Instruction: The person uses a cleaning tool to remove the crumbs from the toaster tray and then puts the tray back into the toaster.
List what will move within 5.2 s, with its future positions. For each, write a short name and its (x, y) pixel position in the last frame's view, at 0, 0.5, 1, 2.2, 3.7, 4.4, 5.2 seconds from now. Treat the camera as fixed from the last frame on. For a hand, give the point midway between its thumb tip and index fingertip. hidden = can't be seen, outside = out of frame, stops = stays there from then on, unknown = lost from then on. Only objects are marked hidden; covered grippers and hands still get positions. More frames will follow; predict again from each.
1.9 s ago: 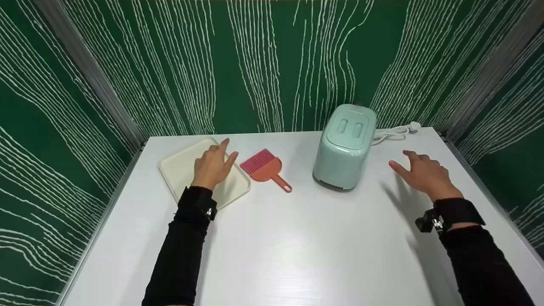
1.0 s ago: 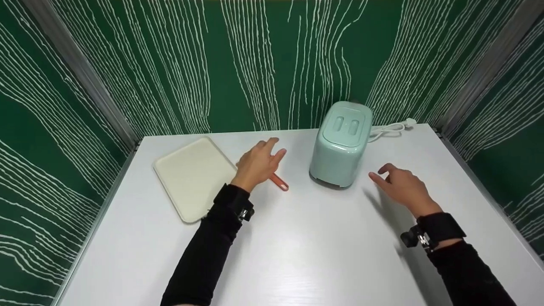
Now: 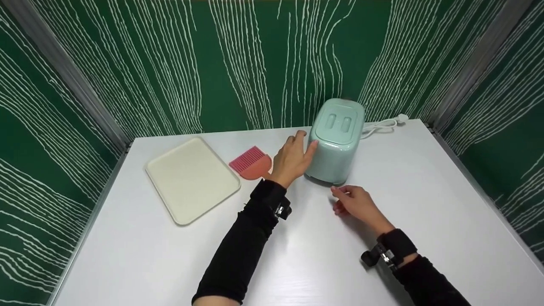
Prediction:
right hand: (342, 190) (330, 184) (330, 179) (331, 179) (330, 185) stops

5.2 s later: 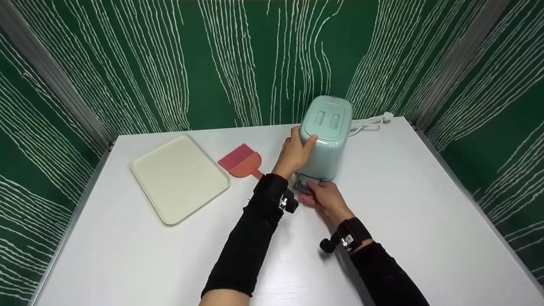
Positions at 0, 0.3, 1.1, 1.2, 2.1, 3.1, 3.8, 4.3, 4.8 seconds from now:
metal crumb tray with dark handle: (306, 184) (304, 185) (306, 187) (306, 187) (306, 190) (306, 194) (305, 197) stops
right hand: (316, 183) (316, 183) (314, 189) (314, 190) (315, 198) (315, 204) (315, 209) (313, 212) (313, 216)

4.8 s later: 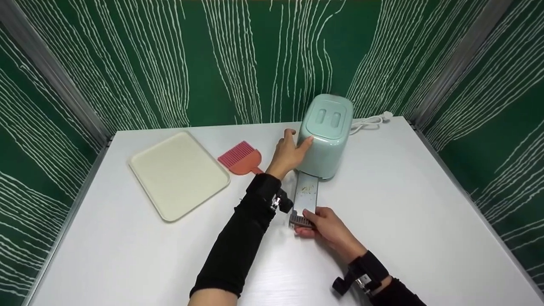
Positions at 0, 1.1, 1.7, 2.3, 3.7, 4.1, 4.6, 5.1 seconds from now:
metal crumb tray with dark handle: (305, 197) (301, 197) (289, 186) (274, 174) (236, 175) (221, 177) (213, 180) (208, 180)
left hand: (313, 132) (298, 159) (288, 184) (283, 187) (243, 186) (229, 188) (220, 191) (217, 190)
right hand: (313, 213) (310, 214) (298, 202) (282, 192) (278, 174) (273, 168) (271, 172) (272, 174)

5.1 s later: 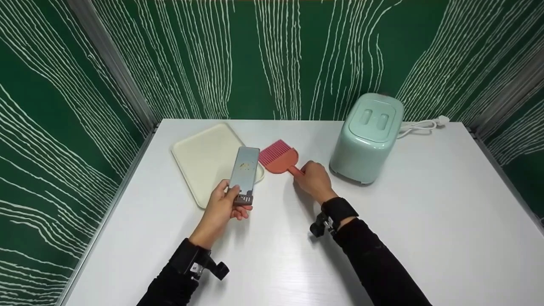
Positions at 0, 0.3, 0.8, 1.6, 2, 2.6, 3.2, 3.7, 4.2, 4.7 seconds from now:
metal crumb tray with dark handle: (244, 174) (238, 172) (233, 173) (223, 172) (217, 174) (207, 191) (203, 189) (204, 181) (205, 173) (207, 174)
orange hand brush with pink bristles: (280, 159) (281, 162) (284, 165) (282, 156) (256, 155) (222, 171) (218, 168) (224, 161) (230, 159) (238, 157)
left hand: (251, 185) (245, 184) (240, 184) (228, 180) (222, 181) (219, 182) (213, 181) stops
right hand: (307, 173) (306, 176) (310, 177) (310, 167) (288, 167) (259, 180) (254, 177) (257, 172) (261, 170) (267, 169)

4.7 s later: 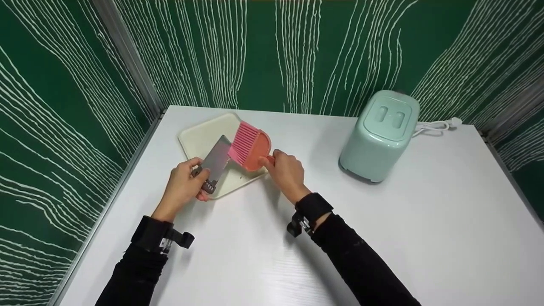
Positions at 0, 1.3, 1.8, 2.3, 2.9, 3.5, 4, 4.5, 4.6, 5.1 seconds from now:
orange hand brush with pink bristles: (252, 149) (260, 140) (241, 144) (249, 142) (257, 141) (262, 144) (262, 146) (243, 157) (243, 158) (252, 156)
right hand: (277, 162) (285, 156) (270, 160) (276, 159) (283, 156) (287, 158) (287, 160) (274, 170) (274, 170) (280, 168)

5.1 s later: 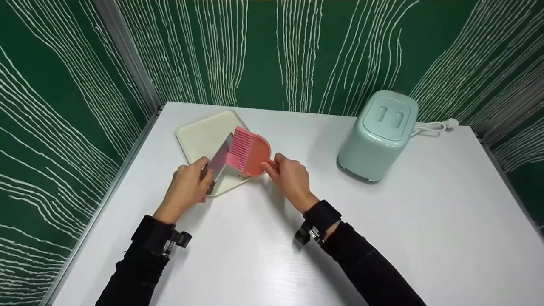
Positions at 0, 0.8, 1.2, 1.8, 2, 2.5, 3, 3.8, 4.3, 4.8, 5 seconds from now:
orange hand brush with pink bristles: (251, 154) (262, 148) (264, 147) (246, 161) (239, 179) (238, 186) (244, 177) (252, 168) stops
right hand: (279, 166) (288, 161) (290, 161) (279, 172) (273, 182) (274, 185) (280, 179) stops

